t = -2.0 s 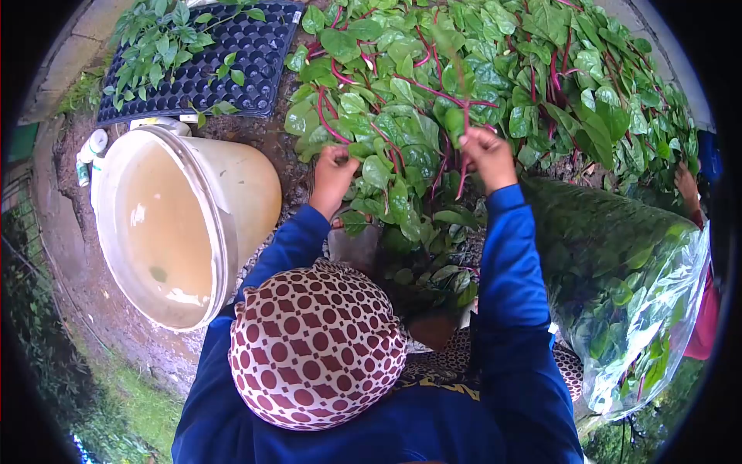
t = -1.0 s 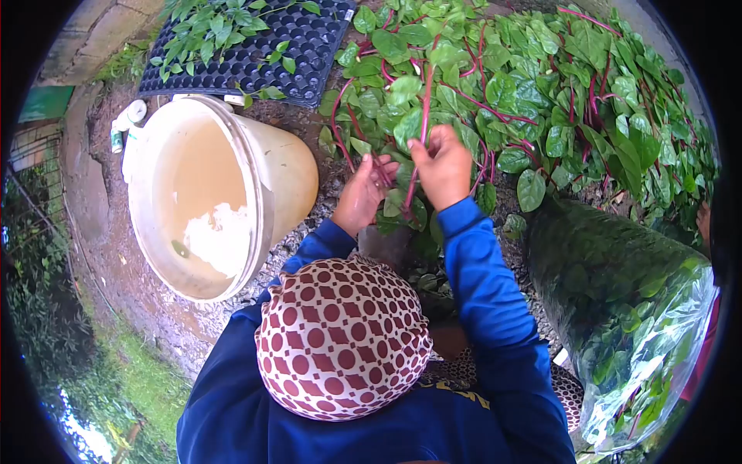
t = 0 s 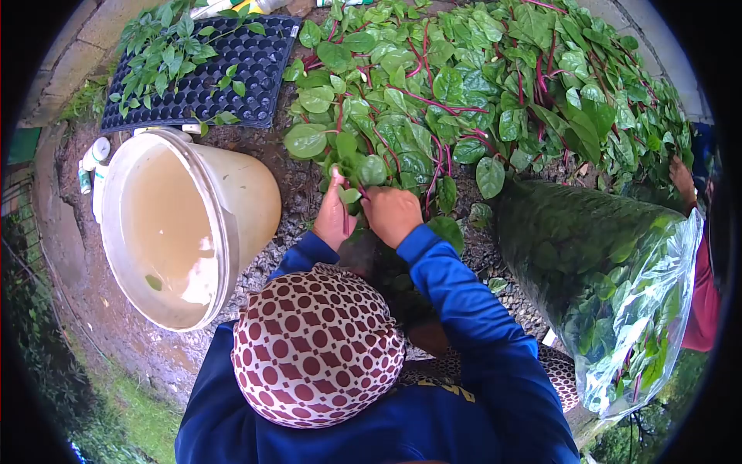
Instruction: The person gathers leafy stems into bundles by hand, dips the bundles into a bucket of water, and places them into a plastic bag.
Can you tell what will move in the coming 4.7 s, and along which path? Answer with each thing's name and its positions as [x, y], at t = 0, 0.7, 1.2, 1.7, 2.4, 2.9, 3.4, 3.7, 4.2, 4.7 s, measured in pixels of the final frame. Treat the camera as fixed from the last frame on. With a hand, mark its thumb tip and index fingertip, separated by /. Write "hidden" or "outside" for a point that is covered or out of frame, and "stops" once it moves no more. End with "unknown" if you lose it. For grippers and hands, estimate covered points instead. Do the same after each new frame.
bundle of red-stemmed leafy greens: [339, 153] [333, 162] [346, 152] [343, 165] [336, 148] [318, 162] [302, 161] [310, 164] [308, 161] [320, 160]
left hand: [338, 172]/[353, 166] [336, 179]/[342, 171] [354, 179]/[359, 172] [361, 185]/[359, 172] [345, 179]/[362, 179] [313, 173]/[322, 170] [298, 169]/[304, 160] [312, 174]/[316, 163] [311, 175]/[313, 162] [328, 177]/[327, 162]
right hand: [364, 203]/[375, 204] [466, 130]/[468, 125] [353, 212]/[360, 198] [425, 181]/[441, 176] [356, 204]/[359, 173] [429, 197]/[434, 203] [441, 183]/[441, 180] [437, 171]/[438, 165] [433, 190]/[431, 170] [417, 194]/[445, 169]

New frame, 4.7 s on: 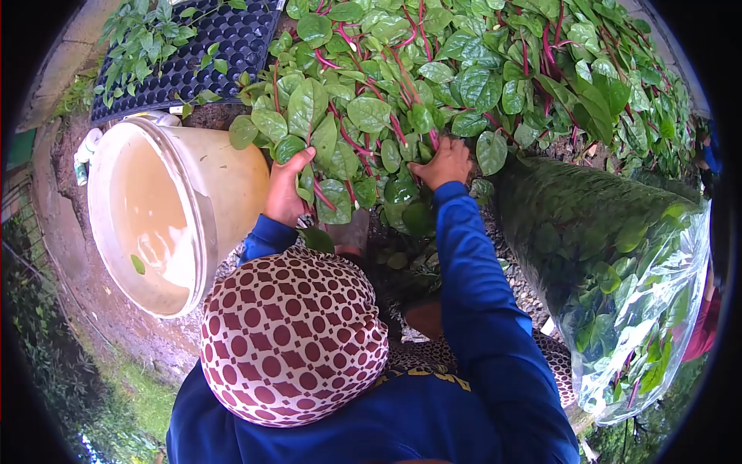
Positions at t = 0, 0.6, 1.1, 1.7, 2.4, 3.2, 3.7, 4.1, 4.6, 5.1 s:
bundle of red-stemmed leafy greens: [304, 133] [305, 132] [304, 130] [305, 129] [292, 143] [282, 142] [312, 141] [315, 139] [311, 140] [316, 130]
left hand: [311, 152]/[312, 135] [316, 150]/[315, 134] [315, 151]/[314, 133] [323, 147]/[324, 135] [291, 167]/[302, 161] [278, 171]/[288, 164] [314, 170]/[319, 155] [318, 170]/[324, 152] [311, 165]/[318, 153] [328, 156]/[333, 136]
right hand: [412, 167]/[442, 142] [407, 154]/[426, 143] [406, 152]/[411, 143] [374, 128]/[388, 113] [394, 122]/[406, 114] [391, 138]/[392, 105] [458, 145]/[464, 139] [422, 153]/[437, 141] [383, 182]/[413, 158] [414, 151]/[434, 127]

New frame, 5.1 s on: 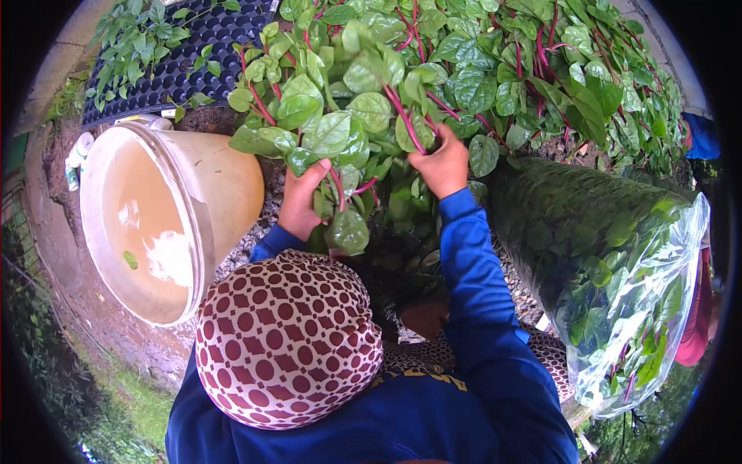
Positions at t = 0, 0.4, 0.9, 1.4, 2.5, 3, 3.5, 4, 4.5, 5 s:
bundle of red-stemmed leafy greens: [313, 133] [329, 136] [343, 122] [352, 114] [514, 75] [631, 76] hidden hidden hidden [681, 269]
clear plastic bag of greens: [612, 273] [612, 273] [612, 273] [612, 273] [612, 273] [612, 273] [612, 273] [593, 252] [636, 286] [656, 295]
left hand: [325, 159]/[329, 139] [345, 161]/[339, 147] [362, 154]/[354, 141] [333, 131]/[376, 130] [382, 123]/[389, 128] [368, 19]/[374, 40] unknown
right hand: [409, 153]/[428, 129] [448, 124]/[461, 114] [381, 141]/[408, 115] [369, 154]/[410, 110] [520, 116]/[511, 99] [596, 139]/[571, 111] unknown

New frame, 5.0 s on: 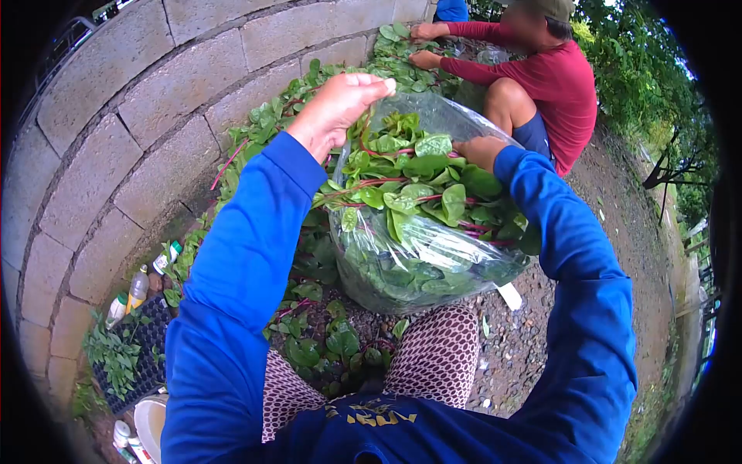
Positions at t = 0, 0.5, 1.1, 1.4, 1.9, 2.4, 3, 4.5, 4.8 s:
bundle of red-stemmed leafy greens: [417, 180] [460, 205] [480, 211] [479, 210] [462, 197] [457, 208] [457, 208] hidden hidden
clear plastic bag of greens: [423, 226] [441, 245] [454, 246] [457, 241] [461, 242] [446, 237] [442, 247] [465, 251] [478, 249]
left hand: [387, 85]/[385, 93] [443, 191]/[456, 146] [478, 236]/[498, 179] [471, 234]/[498, 185] [463, 206]/[496, 174] [342, 121]/[300, 101] [336, 166]/[324, 150] [388, 126]/[405, 134] [382, 139]/[384, 144]
right hand: [465, 162]/[452, 151] [459, 193]/[444, 152] [539, 209]/[531, 208] [538, 215]/[536, 214] [567, 199]/[564, 191] [558, 171]/[559, 162] [489, 301]/[504, 264] [643, 218]/[640, 208] [527, 300]/[545, 267]

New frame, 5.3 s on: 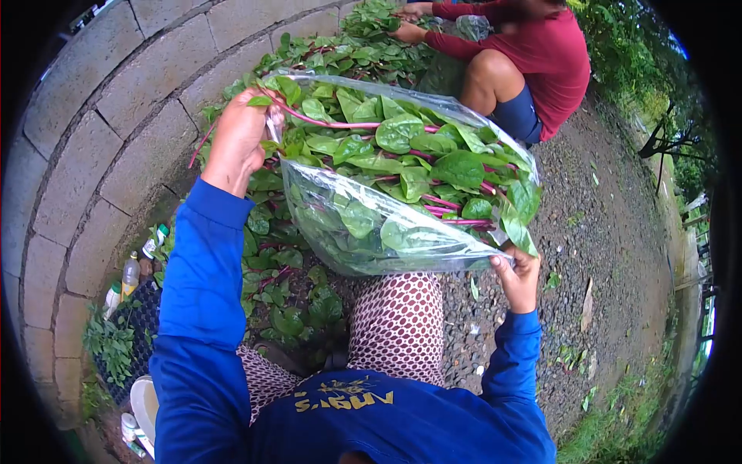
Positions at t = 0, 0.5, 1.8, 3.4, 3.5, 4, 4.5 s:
clear plastic bag of greens: [394, 180] [403, 150] [386, 154] [429, 161] [442, 167] [410, 134] [365, 138]
left hand: [270, 95]/[276, 91] [291, 60]/[297, 61] [273, 67]/[279, 71] outside/[275, 13] outside outside [215, 114]/[222, 122]
right hand: [489, 258]/[497, 264] [552, 155]/[541, 139] [524, 126]/[518, 114] [593, 112]/[583, 105] [588, 106]/[579, 101] [540, 72]/[542, 72] [500, 53]/[513, 49]

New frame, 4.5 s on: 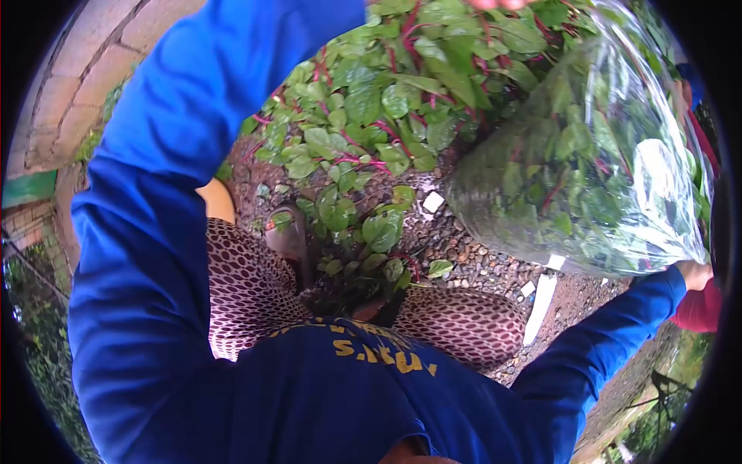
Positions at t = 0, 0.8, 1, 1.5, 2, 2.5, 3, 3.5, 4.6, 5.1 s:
clear plastic bag of greens: [586, 162] [499, 147] stops
bundle of red-stemmed leafy greens: hidden [343, 152] [321, 151] [265, 162] [236, 171] [240, 172] [254, 172] [228, 175] [245, 167] [238, 170]
left hand: outside [316, 191]/[322, 195] [319, 181]/[327, 185] [274, 169]/[287, 170] [252, 176]/[265, 176] [254, 171]/[267, 169] [274, 184]/[274, 180] [247, 179]/[251, 179] [264, 187]/[265, 180] [256, 186]/[258, 179]
right hand: [701, 237]/[707, 247] [369, 158]/[372, 151] [335, 177]/[342, 171] [322, 86]/[322, 87] [306, 84]/[321, 79] [287, 126]/[295, 118] [292, 150]/[293, 140] [338, 131]/[341, 125] [379, 137]/[395, 137] [294, 174]/[303, 173]

